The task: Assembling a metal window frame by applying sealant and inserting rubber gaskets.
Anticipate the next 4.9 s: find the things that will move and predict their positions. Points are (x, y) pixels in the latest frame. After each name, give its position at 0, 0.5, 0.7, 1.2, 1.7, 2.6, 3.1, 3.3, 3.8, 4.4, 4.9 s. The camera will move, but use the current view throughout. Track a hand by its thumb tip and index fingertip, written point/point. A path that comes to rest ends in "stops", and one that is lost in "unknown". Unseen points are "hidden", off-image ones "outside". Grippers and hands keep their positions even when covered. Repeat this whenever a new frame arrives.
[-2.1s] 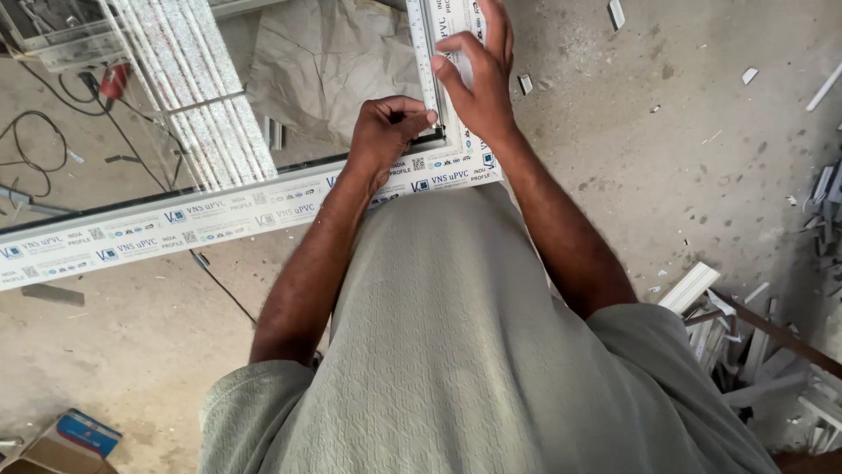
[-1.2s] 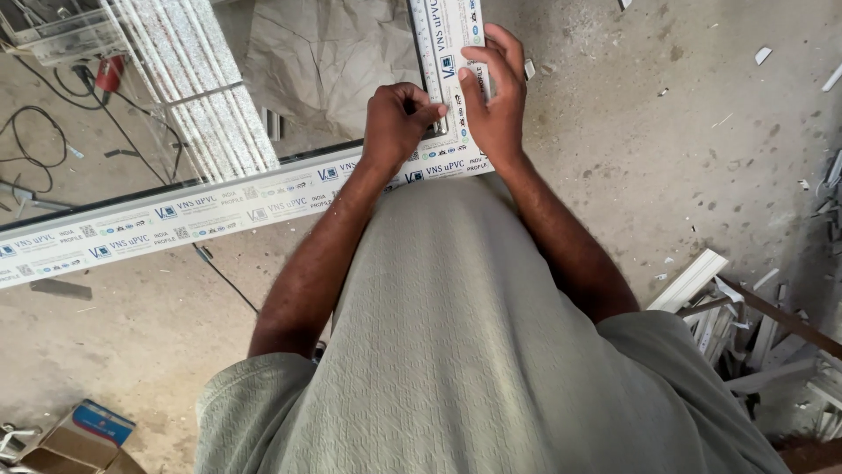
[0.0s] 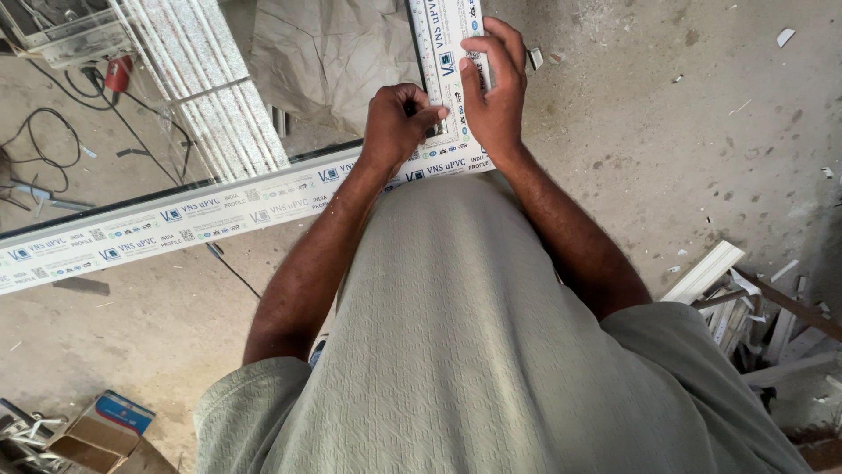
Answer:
white window frame with glass pane: (243, 82) (243, 82) (243, 82) (243, 82) (243, 82) (243, 82) (243, 82) (243, 82) (243, 82) outside outside
white measuring tape: (425, 53) outside outside outside outside outside outside outside outside hidden hidden
left hand: (446, 111)/(433, 118) (444, 110)/(432, 117) (442, 111)/(432, 117) (442, 113)/(431, 120) (438, 113)/(427, 120) (226, 221)/(226, 211) (135, 294)/(133, 282) (16, 308)/(14, 297) outside outside outside
right hand: (466, 60)/(466, 46) (460, 64)/(461, 48) (459, 68)/(461, 49) (461, 66)/(463, 46) (456, 72)/(458, 46) (222, 184)/(230, 189) (175, 234)/(181, 229) (94, 241)/(99, 235) outside outside outside

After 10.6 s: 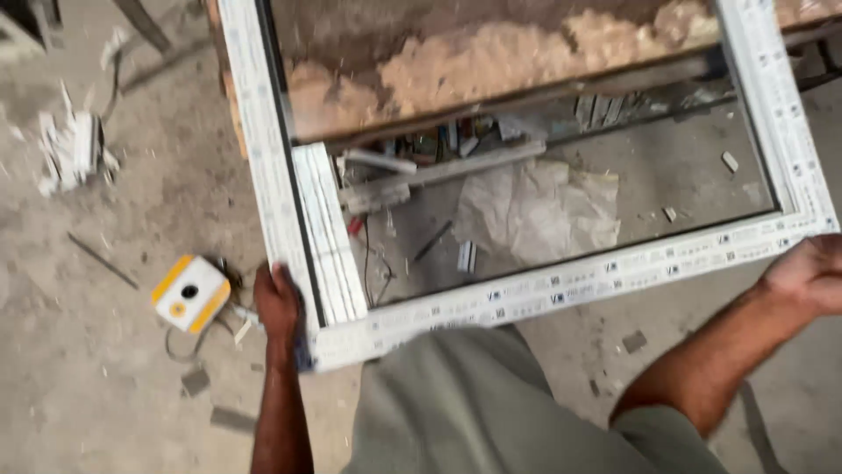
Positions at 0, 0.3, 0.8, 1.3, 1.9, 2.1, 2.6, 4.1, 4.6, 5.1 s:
white window frame with glass pane: (507, 112) (490, 87) (494, 68) (513, 53) (476, 72) (502, 58) (508, 35) (512, 58) (502, 58) (492, 107)
left hand: (274, 262)/(278, 266) (262, 217)/(262, 226) (271, 205)/(262, 219) (281, 207)/(270, 225) (275, 205)/(264, 215) (272, 232)/(262, 231) (292, 358)/(273, 374) (346, 345)/(355, 339) (353, 342)/(353, 340) (340, 345)/(338, 352)

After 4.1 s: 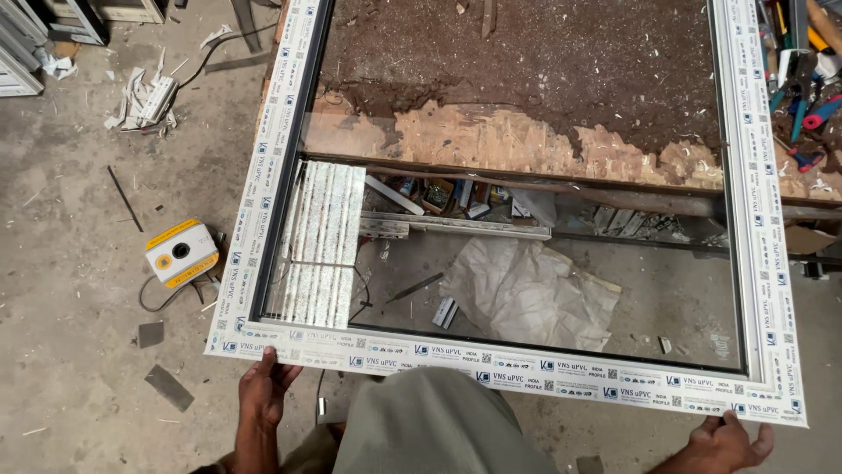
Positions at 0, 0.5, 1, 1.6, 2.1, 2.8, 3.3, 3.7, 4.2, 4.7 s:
white window frame with glass pane: (520, 138) (502, 138) (501, 181) (502, 132) stops
left hand: (268, 347)/(281, 346) (274, 346)/(278, 345) (258, 345)/(256, 351) (344, 263)/(344, 257) (422, 252)/(408, 221) (421, 261)/(408, 233) (422, 275)/(407, 244) (419, 271)/(407, 242) (415, 264)/(400, 234) (410, 262)/(403, 235)
right hand: (732, 419)/(770, 431) (721, 411)/(762, 429) (737, 402)/(756, 417) (673, 348)/(720, 356) (601, 284)/(635, 276) (602, 277)/(634, 269) (577, 239)/(607, 227) (588, 279)/(617, 266) (579, 262)/(608, 247) (573, 258)/(603, 243)

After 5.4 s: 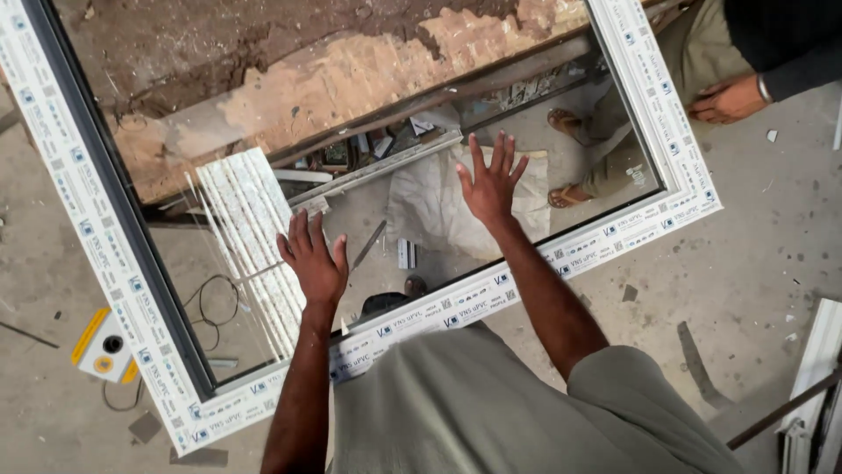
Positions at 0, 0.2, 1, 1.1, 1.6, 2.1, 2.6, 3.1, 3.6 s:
white window frame with glass pane: (342, 132) (342, 132) (353, 129) (349, 124) (364, 154) (373, 145) (373, 161) (346, 234) (325, 234)
left hand: (341, 237)/(314, 215) (292, 306)/(264, 288) (365, 355)/(341, 332) (369, 356)/(343, 332) (372, 356)/(345, 333) (370, 356)/(343, 337) (368, 354)/(344, 338) (361, 352)/(339, 341) (357, 348)/(340, 338)
right hand: (459, 168)/(476, 135) (449, 213)/(453, 172) (392, 227)/(388, 188) (381, 227)/(376, 187) (376, 201)/(375, 168) (380, 197)/(376, 171) (383, 195)/(379, 171) (324, 272)/(304, 244) (300, 223)/(286, 192)

